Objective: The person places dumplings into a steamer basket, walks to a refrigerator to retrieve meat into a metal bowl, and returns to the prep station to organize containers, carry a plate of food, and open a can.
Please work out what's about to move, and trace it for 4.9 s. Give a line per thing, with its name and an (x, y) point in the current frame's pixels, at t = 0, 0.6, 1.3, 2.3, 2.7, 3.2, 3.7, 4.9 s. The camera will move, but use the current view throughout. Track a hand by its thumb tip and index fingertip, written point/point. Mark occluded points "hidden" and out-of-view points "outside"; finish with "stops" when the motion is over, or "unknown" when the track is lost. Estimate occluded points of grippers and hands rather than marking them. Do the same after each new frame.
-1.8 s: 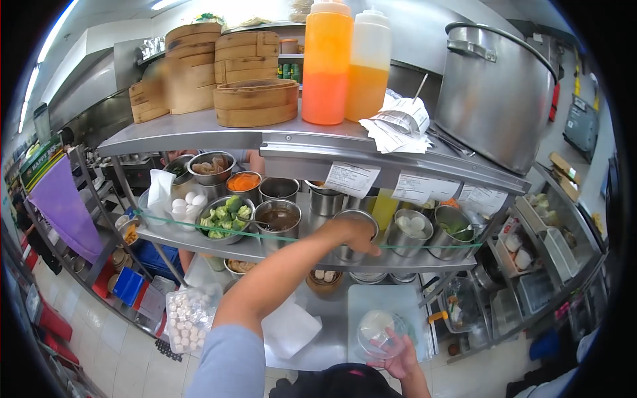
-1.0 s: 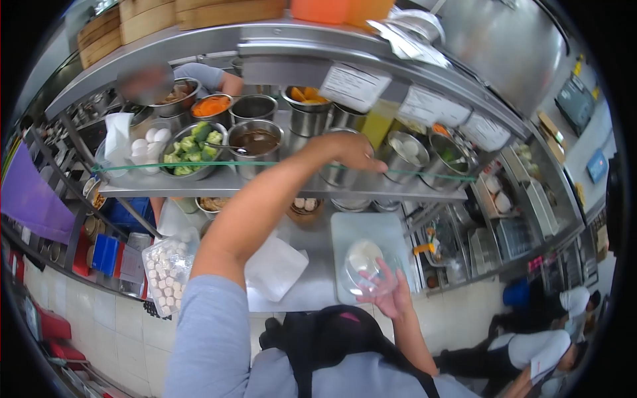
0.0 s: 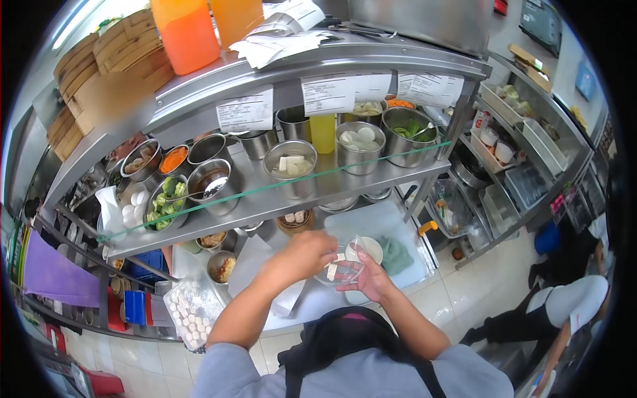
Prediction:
clear round plastic container: (338, 265) (320, 269) (266, 240) (268, 242) (268, 242) (268, 242) (268, 242) hidden
white tofu pieces: (333, 269) (302, 256) (274, 244) (267, 250) (267, 250) (267, 250) (267, 250) hidden
steel bowl of pale raw meat: hidden (250, 223) (250, 223) (250, 223) (250, 223) (250, 223) (256, 224) (254, 241)
green jar with orange lid: (187, 245) (187, 245) (187, 245) (187, 245) (187, 245) (187, 245) (187, 245) (174, 247)
left hand: (336, 257)/(333, 251) (324, 267)/(322, 267) (276, 258)/(270, 248) (229, 282)/(230, 289) (259, 264)/(262, 252) (248, 265)/(250, 258) (252, 225)/(250, 224) (202, 243)/(194, 244)
right hand: (361, 252)/(351, 246) (359, 261)/(362, 254) (375, 290)/(370, 287) (344, 305)/(347, 285) (376, 317)/(377, 309) (385, 340)/(386, 338) (363, 335)/(366, 329) (388, 344)/(390, 343)

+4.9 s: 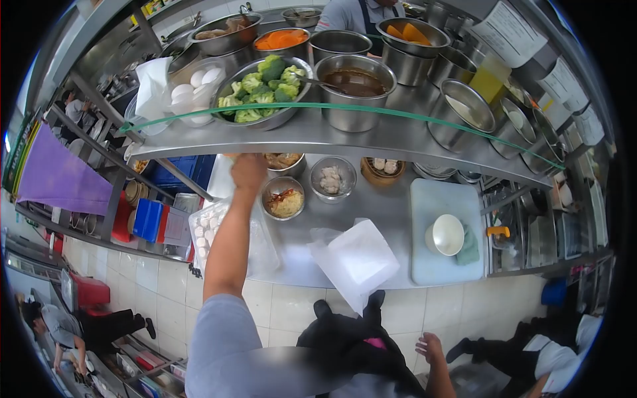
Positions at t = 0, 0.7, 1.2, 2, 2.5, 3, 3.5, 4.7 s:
white takeout box with paper liner: (357, 261) (357, 261) (357, 261) (357, 261) (357, 261) (365, 247) (371, 246) (370, 243)
clear plastic tray of dumplings: (225, 239) (225, 239) (225, 239) (225, 239) (225, 239) (235, 239) (235, 238) (239, 234)
green jar with orange lid: (232, 158) (230, 147) (319, 144) stops
steel pot of orange marinated meat: (284, 162) (284, 162) (284, 162) (282, 155) (263, 157) stops
left hand: (269, 162)/(257, 161) (203, 135)/(207, 135) (274, 106)/(278, 103) (297, 162)/(285, 160) (260, 178)/(255, 178) (203, 273)/(193, 271) (215, 271)/(211, 268) (189, 325)/(193, 325)
right hand: (425, 335)/(424, 334) (408, 353)/(407, 353) (401, 359)/(401, 359) (403, 355)/(403, 355) (413, 314)/(408, 313) (386, 258)/(391, 258) (410, 260)/(406, 261) (252, 322)/(252, 318)

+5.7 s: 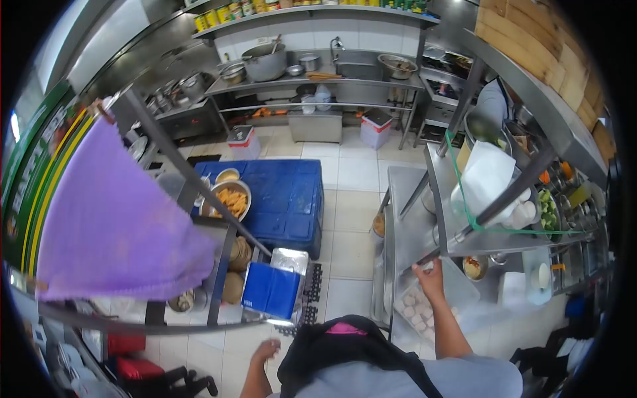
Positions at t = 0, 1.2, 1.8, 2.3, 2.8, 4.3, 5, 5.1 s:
yellow food can: hidden hidden (374, 1) (413, 49) (420, 156) (345, 151) (288, 159) (283, 165)
round metal can lid: hidden hidden hidden hidden (427, 161) (346, 158) (284, 164) (278, 168)
white plate of fried noodles: hidden (529, 191) (529, 191) (529, 191) (529, 191) (479, 149) (320, 215) (301, 243)
left hand: (279, 343)/(282, 342) (385, 35)/(381, 28) outside (409, 44)/(409, 39) (501, 166)/(502, 171) (465, 131)/(472, 140) (347, 204)/(344, 218) (330, 233)/(325, 247)
right hand: (416, 265)/(429, 255) (415, 196)/(410, 202) (361, 175)/(360, 179) (397, 127)/(410, 135) (409, 143)/(424, 158) (353, 145)/(345, 159) (302, 156)/(286, 166) (296, 163)/(278, 172)

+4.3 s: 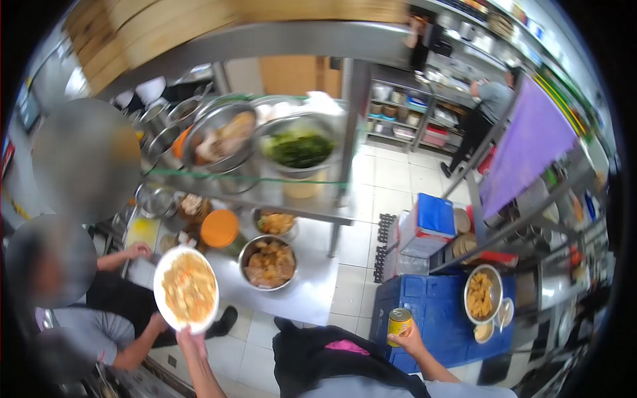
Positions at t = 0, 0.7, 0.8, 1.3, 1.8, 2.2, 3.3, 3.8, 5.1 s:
yellow food can: (400, 326) (458, 314) (462, 305) (476, 217) (446, 138) (444, 94) (354, 72) (281, 83) (185, 135)
round metal can lid: (400, 315) (462, 307) (467, 300) (479, 215) (448, 137) (445, 94) (357, 71) hidden hidden
white plate of fried noodles: (186, 290) (429, 235) (440, 208) (441, 112) (412, 87) (404, 74) hidden hidden hidden
left hand: (189, 325)/(183, 312) (403, 253)/(402, 244) (417, 224)/(417, 217) (428, 123)/(426, 120) (402, 93)/(401, 92) (396, 78)/(395, 78) (358, 68)/(359, 71) (284, 80)/(280, 83) (177, 135)/(180, 135)
right hand: (389, 337)/(398, 318) (446, 318)/(458, 308) (451, 307)/(464, 299) (466, 215)/(478, 216) (439, 137)/(449, 140) (438, 93)/(447, 95) (352, 75)/(356, 75) (287, 84)/(278, 86) (190, 137)/(179, 140)

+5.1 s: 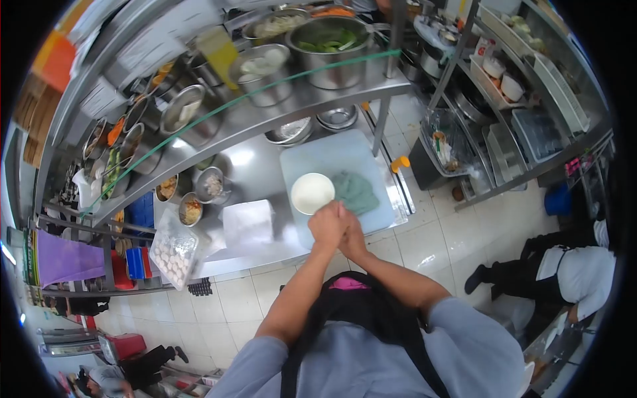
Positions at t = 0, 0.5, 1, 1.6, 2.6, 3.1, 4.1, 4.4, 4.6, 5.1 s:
yellow food can: (339, 225) (351, 213) (351, 215) (477, 219) (361, 203) (238, 184) (238, 169) (238, 166) (234, 160) (233, 153)
round metal can lid: hidden hidden (332, 218) (449, 165) hidden hidden hidden hidden hidden hidden
steel pot of orange marinated meat: (169, 188) (169, 188) (169, 188) (169, 188) (169, 188) (165, 186) (153, 199) stops
left hand: (342, 209)/(337, 213) (345, 203)/(343, 212) (320, 199)/(324, 214) (451, 155)/(443, 154) (192, 235)/(196, 234) (172, 193)/(173, 192) (161, 160)/(158, 156) (155, 161)/(152, 157) (170, 154)/(167, 147) (182, 161)/(180, 153)
right hand: (332, 230)/(345, 210) (335, 229)/(338, 206) (340, 232)/(344, 206) (453, 227)/(467, 211) (359, 220)/(360, 188) (238, 191)/(244, 165) (240, 175)/(245, 163) (240, 171)/(245, 161) (238, 167)/(242, 158) (235, 157)/(239, 147)

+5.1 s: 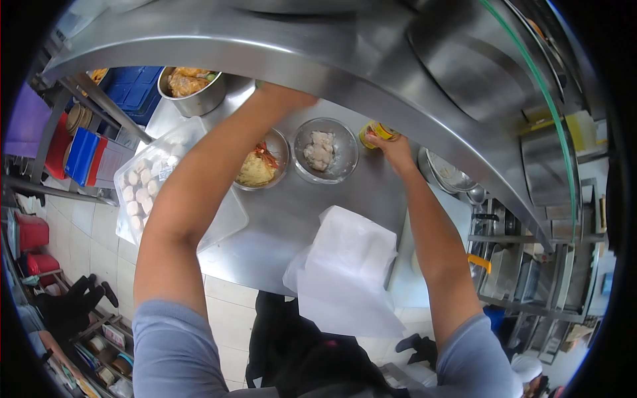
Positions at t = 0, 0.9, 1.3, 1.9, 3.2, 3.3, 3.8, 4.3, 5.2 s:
white takeout box with paper liner: (347, 265) (347, 265) (369, 219) (382, 246) stops
small steel bowl of garlic and chili: (260, 160) (258, 152) (253, 133) stops
small empty steel bowl: (475, 191) (475, 191) (475, 191) (475, 191) (475, 191) (475, 191) (475, 191) (476, 198) (487, 220)
left hand: (319, 78)/(323, 63) (288, 180)/(283, 165) (271, 164)/(271, 149) (381, 333)/(375, 314) unknown
right hand: (370, 136)/(379, 127) (375, 217)/(376, 196) (396, 181)/(393, 173) (458, 317)/(458, 313) (453, 331)/(453, 326) (455, 330)/(455, 325) (490, 286)/(488, 281) (458, 330)/(454, 326) (481, 324)/(477, 322)

